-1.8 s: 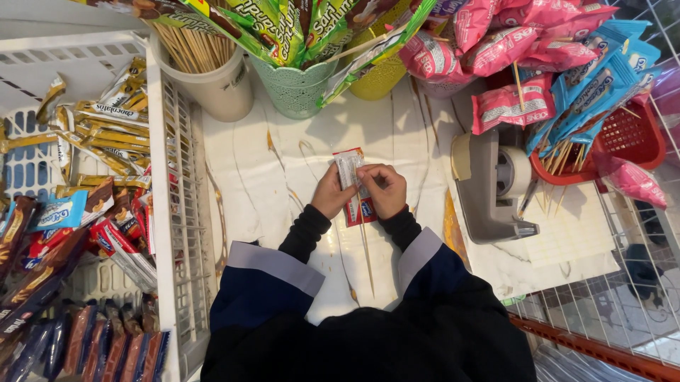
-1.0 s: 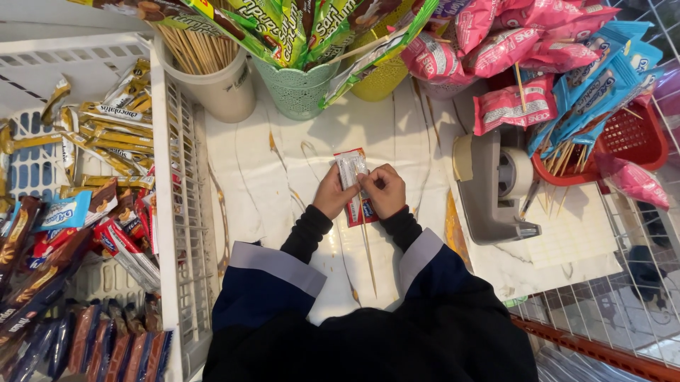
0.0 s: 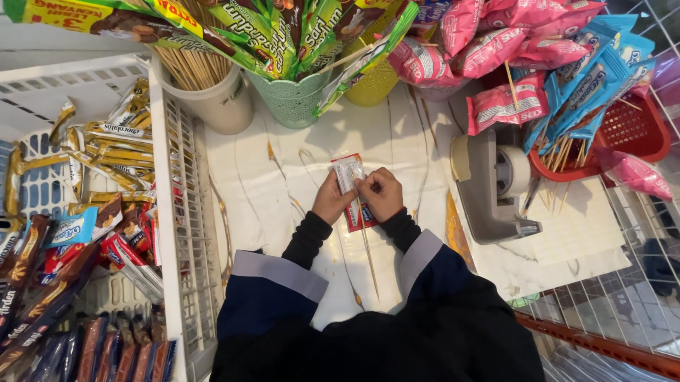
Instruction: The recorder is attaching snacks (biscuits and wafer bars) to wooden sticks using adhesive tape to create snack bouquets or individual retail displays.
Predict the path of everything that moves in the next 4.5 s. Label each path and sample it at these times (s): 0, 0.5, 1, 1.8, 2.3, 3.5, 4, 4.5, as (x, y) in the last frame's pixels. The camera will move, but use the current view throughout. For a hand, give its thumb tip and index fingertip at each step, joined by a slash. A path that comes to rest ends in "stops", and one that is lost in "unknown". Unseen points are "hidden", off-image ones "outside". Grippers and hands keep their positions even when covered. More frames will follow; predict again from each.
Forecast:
red and white snack packet: (354, 191) (354, 191) (354, 190) (355, 192) (356, 191) (360, 191) (356, 185) (339, 182)
wooden skewer: (365, 240) (364, 239) (365, 239) (366, 241) (366, 240) (370, 240) (363, 233) (353, 225)
left hand: (358, 189)/(353, 168) (358, 189)/(354, 167) (358, 189)/(354, 168) (358, 188)/(355, 168) (359, 188)/(356, 168) (363, 189)/(355, 167) (361, 187)/(354, 165) (340, 178)/(333, 157)
right hand: (357, 180)/(368, 191) (357, 181)/(368, 192) (358, 180)/(368, 190) (358, 181)/(369, 191) (359, 180)/(370, 191) (366, 182)/(372, 191) (368, 177)/(372, 184) (376, 172)/(375, 180)

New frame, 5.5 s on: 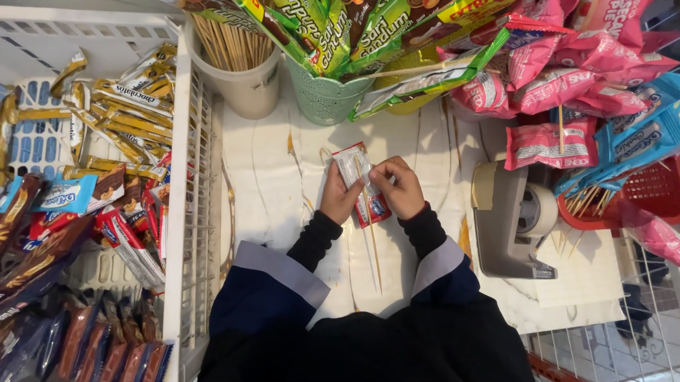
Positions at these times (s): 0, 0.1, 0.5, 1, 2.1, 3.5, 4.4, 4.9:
red and white snack packet: (361, 185) (361, 184) (365, 185) (356, 188) (412, 192) hidden hidden hidden
wooden skewer: (371, 229) (371, 229) (371, 232) (357, 237) hidden hidden hidden hidden
left hand: (362, 180)/(353, 155) (363, 180)/(354, 156) (367, 184)/(358, 157) (354, 173)/(354, 161) (398, 200)/(396, 156) (374, 186)/(380, 174) (51, 275)/(49, 257) (98, 203)/(57, 193)
right hand: (372, 175)/(373, 178) (372, 175)/(374, 177) (368, 174)/(380, 182) (360, 178)/(378, 193) (390, 224)/(422, 178) unknown

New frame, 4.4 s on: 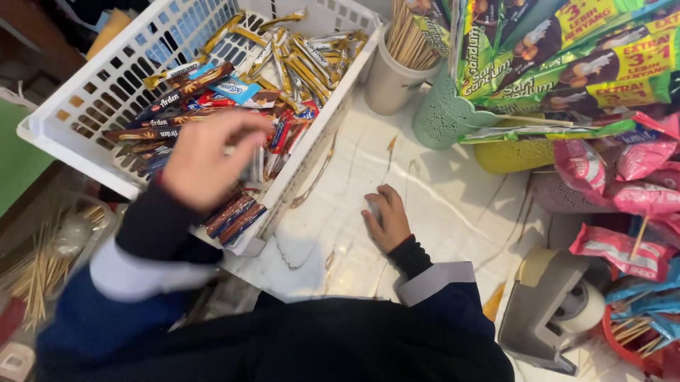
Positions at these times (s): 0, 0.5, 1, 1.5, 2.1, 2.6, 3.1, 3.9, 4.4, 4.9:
red and white snack packet: hidden (257, 104) (404, 225) (424, 212) (441, 217) (435, 215) (433, 216) (438, 216) (439, 217) (432, 215)
wooden skewer: hidden hidden hidden hidden hidden hidden hidden (448, 192) (407, 169) outside
left hand: (262, 144)/(265, 133) (266, 129)/(247, 109) (405, 204)/(416, 209) (414, 195)/(433, 195) (404, 127)/(406, 109) (408, 41)/(401, 35) (392, 16)/(388, 9) (445, 205)/(449, 174) (394, 160)/(385, 142) (392, 15)/outside
right hand: (365, 214)/(368, 198) (373, 214)/(374, 199) (429, 220)/(419, 208) (430, 235)/(447, 217) (435, 231)/(441, 223) (430, 229)/(437, 221) (430, 229)/(436, 221) (435, 230)/(442, 221) (440, 230)/(443, 222) (433, 227)/(437, 221)

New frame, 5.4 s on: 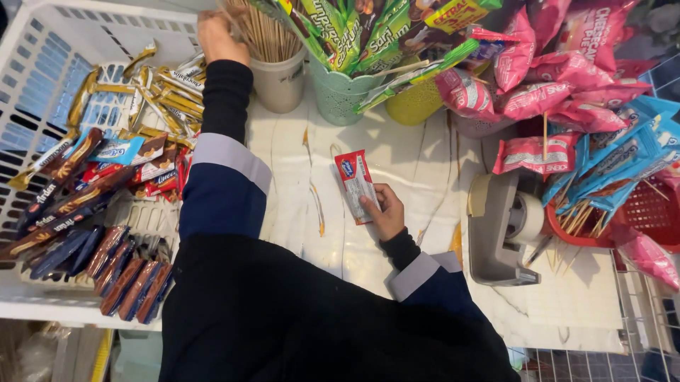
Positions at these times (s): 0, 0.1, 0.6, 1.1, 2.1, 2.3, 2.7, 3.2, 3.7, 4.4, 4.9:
red and white snack packet: (358, 188) (357, 188) (357, 192) (359, 190) (362, 189) (366, 183) (375, 187) (362, 184) (365, 183) stops
wooden skewer: hidden hidden hidden (222, 15) (202, 102) (193, 137) (364, 236) (363, 229) stops
piece of clear tape: hidden hidden hidden hidden hidden hidden hidden hidden (525, 267) (549, 270) (515, 287)
left hand: (229, 34)/(236, 11) (224, 21)/(226, 3) (223, 7)/(220, 11) (224, 15)/(222, 10) unknown
right hand: (363, 198)/(364, 189) (362, 199)/(364, 191) (361, 201)/(364, 194) (362, 200)/(365, 192) (366, 200)/(369, 192) (371, 194)/(373, 186) (378, 196)/(381, 189) (396, 222)/(403, 201) (540, 268)/(538, 270) (557, 278)/(552, 285) (520, 293)/(507, 298)

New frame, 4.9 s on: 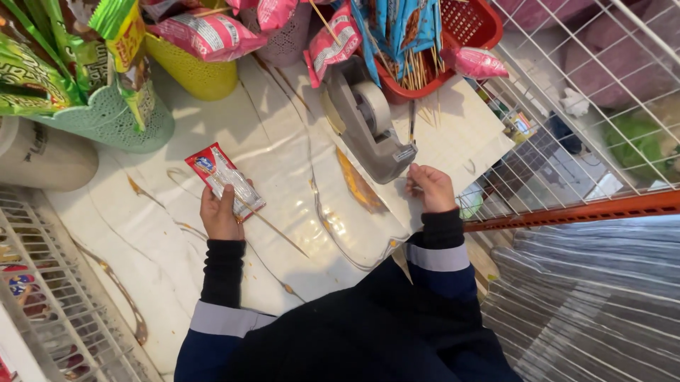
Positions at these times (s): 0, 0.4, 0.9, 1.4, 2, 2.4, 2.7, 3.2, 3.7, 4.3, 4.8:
red and white snack packet: (225, 183) (229, 183) (226, 182) (189, 187) (188, 185) (216, 182) (222, 182) (217, 186) (214, 184) (226, 189) (233, 188)
wooden skewer: (265, 221) (266, 220) (268, 217) (236, 218) (238, 225) (257, 228) (261, 227) (259, 228) (258, 224) (257, 230) (245, 222)
piece of clear tape: (409, 164) (393, 201) (245, 182) (220, 225) (223, 220) (206, 178) (212, 174) (210, 180) hidden hidden hidden
left hand: (229, 186)/(222, 173) (230, 186)/(224, 173) (237, 189)/(222, 175) (198, 190)/(185, 178) (196, 189)/(186, 176) (228, 186)/(212, 173) (235, 188)/(216, 173) (234, 194)/(212, 180) (231, 194)/(209, 181) (218, 193)/(219, 183) (227, 187)/(233, 173)
right hand: (415, 165)/(411, 177) (400, 197)/(400, 201) (252, 180)/(261, 179) (235, 228)/(226, 208) (235, 218)/(229, 207) (209, 178)/(217, 173) (209, 174)/(223, 168) (211, 180)/(223, 172) (208, 180)/(223, 167) (218, 183)/(224, 159) (241, 160)/(212, 162)

